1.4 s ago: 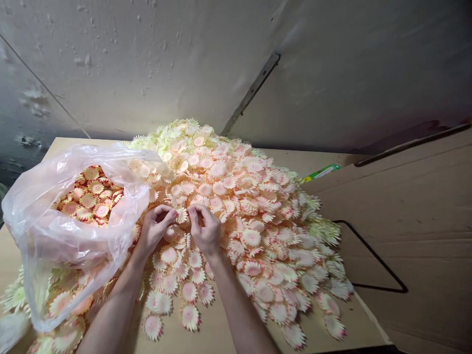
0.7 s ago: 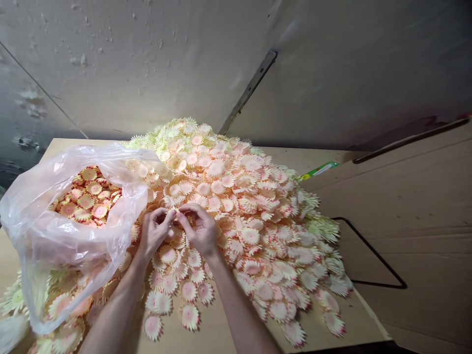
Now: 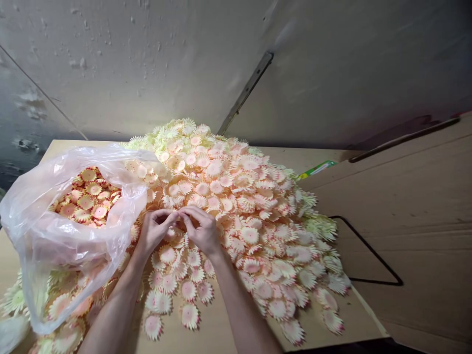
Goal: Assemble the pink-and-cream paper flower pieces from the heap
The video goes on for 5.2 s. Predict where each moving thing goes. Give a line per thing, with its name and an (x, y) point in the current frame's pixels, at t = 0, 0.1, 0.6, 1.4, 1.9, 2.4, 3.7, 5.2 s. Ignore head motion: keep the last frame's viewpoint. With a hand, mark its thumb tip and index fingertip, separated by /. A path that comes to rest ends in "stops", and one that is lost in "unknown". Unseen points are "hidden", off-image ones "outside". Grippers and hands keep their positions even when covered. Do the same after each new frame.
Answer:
right hand: (182, 214)/(176, 215) (184, 213)/(179, 214) (184, 211)/(179, 213) (188, 210)/(183, 212) (190, 224)/(186, 221) (169, 246)/(161, 244) (179, 210)/(181, 210) (175, 224)/(169, 211)

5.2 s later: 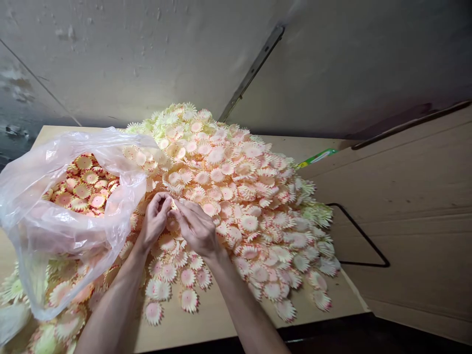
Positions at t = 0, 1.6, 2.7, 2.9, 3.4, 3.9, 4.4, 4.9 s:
pink-and-cream paper flower stack: (173, 204) (179, 199) (183, 204) (180, 205) (184, 207) (183, 207) (178, 206) (161, 197)
left hand: (172, 198)/(170, 202) (177, 204)/(174, 196) (184, 210)/(180, 209) (182, 206)/(178, 208) (184, 212)/(183, 209) (182, 209)/(182, 209) (178, 205)/(177, 209) (165, 194)/(164, 198)
right hand: (175, 213)/(169, 200) (184, 196)/(189, 189) (179, 206)/(180, 196) (181, 211)/(179, 193) (185, 209)/(183, 199) (177, 211)/(186, 202) (178, 211)/(182, 209) (181, 223)/(181, 214)

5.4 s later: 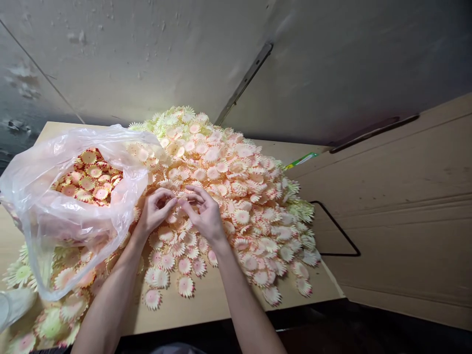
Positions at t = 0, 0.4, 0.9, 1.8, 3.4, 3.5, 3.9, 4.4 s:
right hand: (182, 200)/(185, 189) (184, 198)/(187, 190) (181, 201)/(184, 193) (176, 210)/(183, 205) (193, 215)/(195, 211) (193, 212)/(195, 206) (197, 196)/(198, 192) (105, 186)/(100, 182)

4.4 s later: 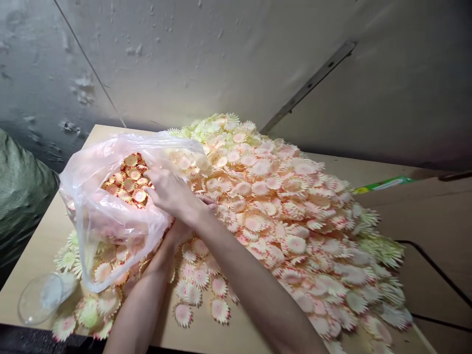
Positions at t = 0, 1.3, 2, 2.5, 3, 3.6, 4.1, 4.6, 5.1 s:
red-edged cream paper flower stack: hidden (177, 186) (221, 202) (217, 205) (219, 197) (215, 198) (208, 199) (213, 200) (216, 203)
right hand: (147, 187)/(142, 182) (180, 185)/(186, 176) (229, 198)/(223, 202) (231, 200)/(221, 205) (228, 196)/(223, 198) (229, 199)/(216, 201) (238, 197)/(225, 195) (223, 201)/(218, 195) (218, 204)/(212, 189)

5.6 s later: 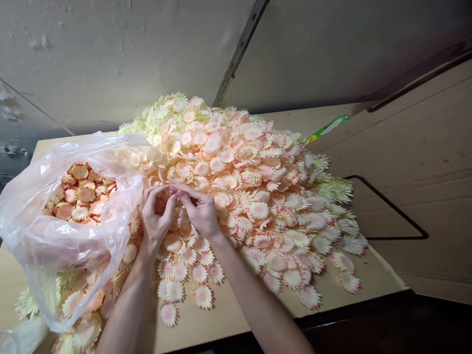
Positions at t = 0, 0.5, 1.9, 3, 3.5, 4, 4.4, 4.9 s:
right hand: (178, 193)/(170, 187) (178, 198)/(179, 193) (182, 201)/(183, 191) (182, 194)/(179, 191) (176, 206)/(176, 196) (182, 194)/(179, 195) (181, 196)/(177, 196) (176, 200)/(176, 197)

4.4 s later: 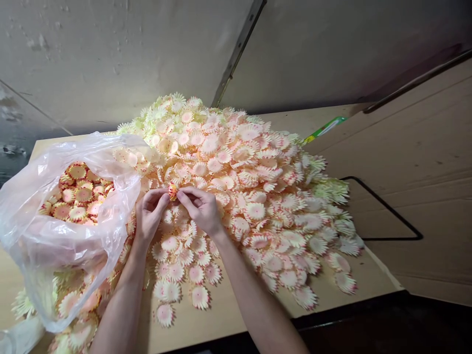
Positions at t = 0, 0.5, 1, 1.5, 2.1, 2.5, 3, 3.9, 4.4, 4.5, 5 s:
red-edged cream paper flower stack: (173, 192) (172, 192) (175, 190) (173, 195) (177, 195) (174, 198) (173, 199) (177, 201) (171, 202) (173, 199) (182, 199)
left hand: (169, 195)/(169, 194) (166, 198)/(167, 197) (174, 201)/(171, 191) (167, 196)/(166, 190) (177, 203)/(176, 194) (167, 198)/(163, 194) (168, 197)/(162, 195) (171, 200)/(170, 197) (164, 199)/(170, 198) (168, 201)/(172, 199) (181, 206)/(180, 196)
right hand: (177, 195)/(174, 195) (173, 200)/(173, 197) (175, 196)/(174, 189) (173, 199)/(176, 193) (182, 190)/(177, 199) (175, 197)/(172, 187) (172, 201)/(170, 191) (182, 192)/(177, 193) (177, 198)/(165, 192) (177, 198)/(171, 196) (188, 189)/(187, 190)

